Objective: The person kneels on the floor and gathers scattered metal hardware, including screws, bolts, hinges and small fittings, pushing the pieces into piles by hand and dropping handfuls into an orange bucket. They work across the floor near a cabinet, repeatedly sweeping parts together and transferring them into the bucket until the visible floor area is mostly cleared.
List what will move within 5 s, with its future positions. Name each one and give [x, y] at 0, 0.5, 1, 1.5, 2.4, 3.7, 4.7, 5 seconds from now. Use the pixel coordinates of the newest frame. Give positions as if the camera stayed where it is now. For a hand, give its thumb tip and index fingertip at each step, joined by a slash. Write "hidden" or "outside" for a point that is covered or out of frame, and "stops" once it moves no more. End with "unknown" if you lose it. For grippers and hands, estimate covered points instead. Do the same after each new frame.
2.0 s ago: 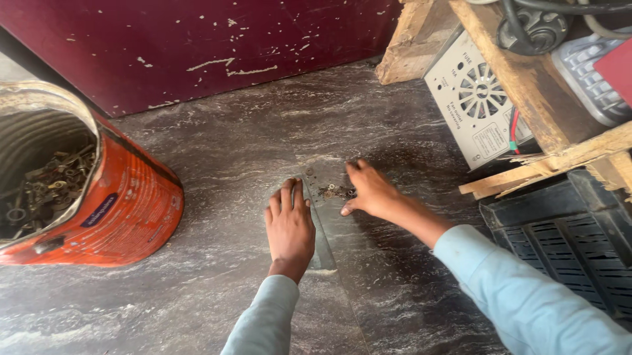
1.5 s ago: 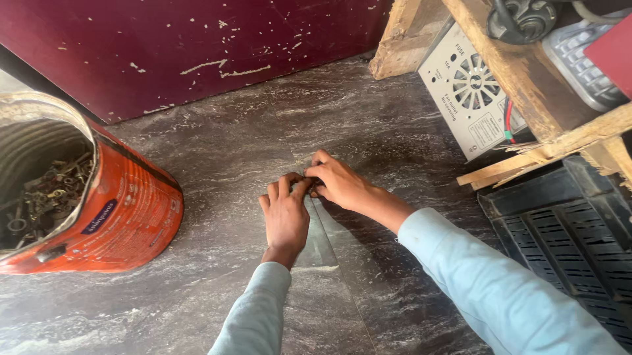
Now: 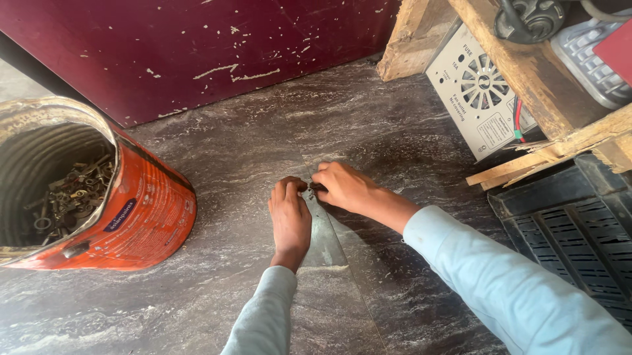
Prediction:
handful of small screws and washers: [311, 187] [314, 185] [313, 191] [315, 190] [312, 189] [319, 185] [285, 107] hidden
left hand: [298, 196]/[304, 185] [306, 189]/[306, 186] [318, 199]/[309, 193] [317, 201]/[312, 195] [307, 202]/[308, 193] [315, 192]/[309, 189] [302, 209]/[300, 197] [311, 222]/[307, 209]
right hand: [321, 196]/[318, 182] [330, 189]/[315, 172] [326, 189]/[323, 183] [328, 182]/[321, 179] [325, 191]/[318, 178] [331, 187]/[322, 182] [266, 114]/[268, 121] outside

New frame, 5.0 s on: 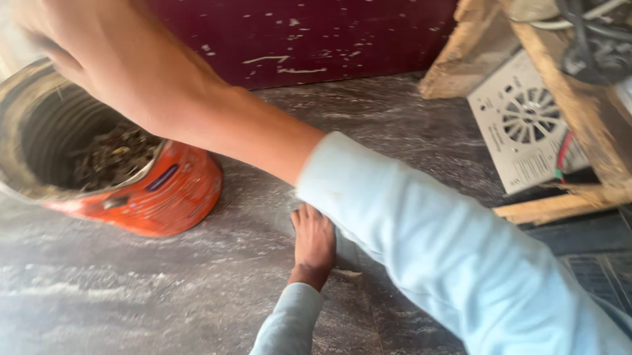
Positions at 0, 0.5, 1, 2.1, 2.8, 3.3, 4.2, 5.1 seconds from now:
orange metal bucket: [117, 153] [117, 153] [117, 153] [117, 153] [117, 153] [117, 153] [117, 143] [150, 137]
bunch of small metal fittings: hidden hidden [319, 213] hidden [312, 221] [168, 88] [125, 138] hidden
left hand: [325, 226]/[324, 212] [327, 228]/[326, 213] [325, 226]/[329, 210] [316, 230]/[319, 213] [317, 226]/[313, 223] [191, 80]/[172, 78] [124, 148]/[117, 142] [134, 115]/[132, 134]
right hand: [58, 55]/[76, 48] [205, 79]/[193, 46] [360, 190]/[351, 173] [355, 177]/[351, 173] [355, 185]/[354, 182] [322, 155]/[319, 152] [148, 162]/[135, 141] [177, 157]/[174, 146]

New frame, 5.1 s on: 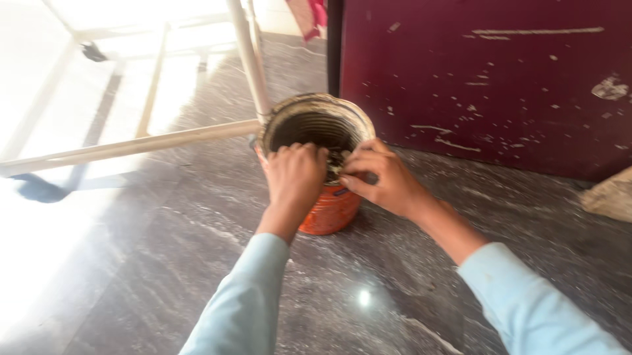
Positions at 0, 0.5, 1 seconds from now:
left hand: [325, 146]/[314, 158] [333, 189]/[345, 176] [332, 169]/[330, 166]
right hand: [342, 185]/[342, 176] [351, 194]/[350, 188] [350, 195]/[353, 187]

